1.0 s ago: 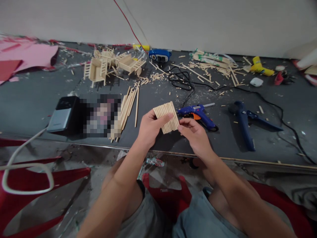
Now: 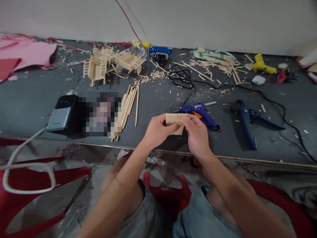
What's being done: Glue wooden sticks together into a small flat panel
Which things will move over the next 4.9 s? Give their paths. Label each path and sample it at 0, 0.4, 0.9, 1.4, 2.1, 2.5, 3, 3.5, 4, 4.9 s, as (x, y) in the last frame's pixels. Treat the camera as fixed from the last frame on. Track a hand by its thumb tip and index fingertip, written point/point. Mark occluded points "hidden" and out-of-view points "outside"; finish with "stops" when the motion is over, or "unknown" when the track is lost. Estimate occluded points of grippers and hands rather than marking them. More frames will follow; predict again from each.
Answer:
flat wooden stick panel: (175, 124) (174, 124) (173, 122) (172, 120) (171, 121) (170, 120) (170, 120) (171, 121) (167, 121) (163, 120)
left hand: (181, 124)/(180, 121) (181, 124)/(179, 121) (181, 123)/(179, 120) (179, 121)/(177, 116) (178, 121)/(176, 117) (176, 120)/(173, 116) (176, 119)/(174, 116) (178, 120)/(174, 119) (177, 118)/(174, 118) (173, 114)/(169, 112)
right hand: (184, 118)/(182, 117) (184, 118)/(181, 117) (182, 119)/(180, 116) (180, 120)/(178, 117) (179, 121)/(177, 118) (176, 122)/(176, 116) (176, 122)/(176, 117) (177, 122)/(175, 121) (173, 123)/(173, 123) (170, 127)/(170, 121)

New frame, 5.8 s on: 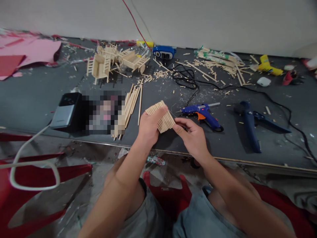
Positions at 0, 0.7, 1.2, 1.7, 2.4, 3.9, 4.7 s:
flat wooden stick panel: (161, 116) (164, 118) (168, 119) (174, 114) (178, 117) (180, 122) (179, 121)
left hand: (167, 107)/(165, 109) (170, 110)/(168, 109) (175, 118)/(172, 113) (176, 114)/(168, 107) (174, 117)/(180, 112) (154, 107)/(154, 109) (21, 197)/(12, 201)
right hand: (173, 126)/(174, 120) (182, 120)/(178, 122) (178, 123)/(178, 121) (179, 124)/(181, 119) (183, 120)/(191, 108) (183, 119)/(180, 113) (182, 118)/(180, 113)

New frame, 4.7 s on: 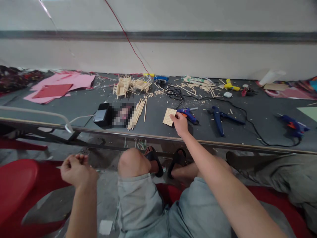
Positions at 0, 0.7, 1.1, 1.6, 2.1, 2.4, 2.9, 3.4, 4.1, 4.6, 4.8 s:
flat wooden stick panel: (169, 117) (168, 118) (167, 118) (168, 117) (163, 114) (162, 113) (161, 114) (160, 112) stops
left hand: (79, 154)/(74, 156) (133, 168)/(133, 165) (151, 126)/(151, 123) (167, 115)/(165, 113) (162, 111)/(162, 111) (161, 111)/(161, 111) (159, 113)/(158, 114) (161, 111)/(162, 112) (168, 118)/(171, 118) (172, 120)/(175, 121) (165, 109)/(167, 112)
right hand: (171, 114)/(170, 113) (170, 116)/(169, 113) (170, 115)/(170, 112) (171, 115)/(171, 111) (176, 113)/(176, 111) (172, 115)/(173, 114) (172, 115)/(172, 116) (171, 116)/(170, 118) (170, 117)/(169, 122) (173, 115)/(172, 114) (172, 119)/(171, 113)

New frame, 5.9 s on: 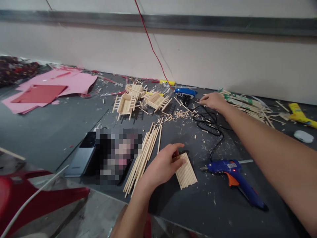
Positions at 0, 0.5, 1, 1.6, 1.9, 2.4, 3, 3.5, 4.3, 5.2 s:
flat wooden stick panel: (185, 171) (185, 172) (179, 173) (186, 168) (185, 179) (189, 193) (205, 179) (211, 189) (223, 202) (221, 200)
short wooden stick: hidden (200, 100) (237, 130) (196, 194) (211, 202) (202, 206) (209, 192) (243, 201) (228, 180) (226, 178)
left hand: (184, 160)/(186, 147) (183, 159)/(184, 148) (175, 160)/(176, 152) (181, 166)/(173, 161) (179, 172)/(176, 162) (184, 182)/(184, 169) (206, 187)/(208, 178) (211, 197)/(213, 180) (218, 203)/(206, 163) (217, 201)/(206, 165)
right hand: (200, 104)/(200, 103) (199, 102)/(200, 102) (234, 129)/(233, 129) (209, 192)/(206, 186) (214, 187)/(208, 173) (206, 192)/(201, 181) (225, 189)/(222, 182) (274, 207)/(268, 198) (254, 187)/(252, 184) (250, 186)/(248, 182)

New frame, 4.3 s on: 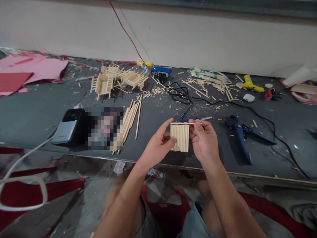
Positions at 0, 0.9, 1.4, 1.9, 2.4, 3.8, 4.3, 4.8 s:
flat wooden stick panel: (180, 138) (179, 137) (178, 137) (177, 136) (177, 137) (177, 138) (175, 138) (172, 137)
left hand: (177, 139)/(172, 119) (175, 138)/(172, 121) (174, 137)/(170, 119) (172, 136)/(168, 119) (172, 136)/(168, 119) (171, 136)/(167, 119) (171, 136)/(167, 119) (167, 135)/(164, 119)

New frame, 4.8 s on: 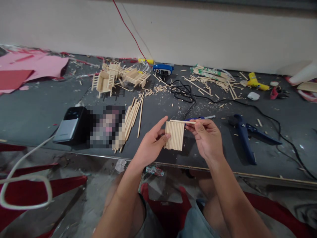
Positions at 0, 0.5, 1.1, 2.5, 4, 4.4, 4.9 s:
flat wooden stick panel: (175, 136) (166, 135) stops
short wooden stick: (182, 122) (177, 128) (177, 127) (179, 126) (173, 126) (172, 120) (158, 117)
dark blue cutting pliers: (244, 132) (244, 132) (244, 132) (244, 132) (183, 141) (181, 135) (216, 107)
left hand: (170, 134)/(166, 117) (167, 132)/(170, 123) (169, 130)/(171, 128) (168, 129)/(171, 127) (168, 130)/(171, 128) (168, 125)/(170, 124) (159, 117)/(161, 117)
right hand: (196, 123)/(197, 123) (189, 126)/(189, 126) (207, 123)/(209, 118) unknown

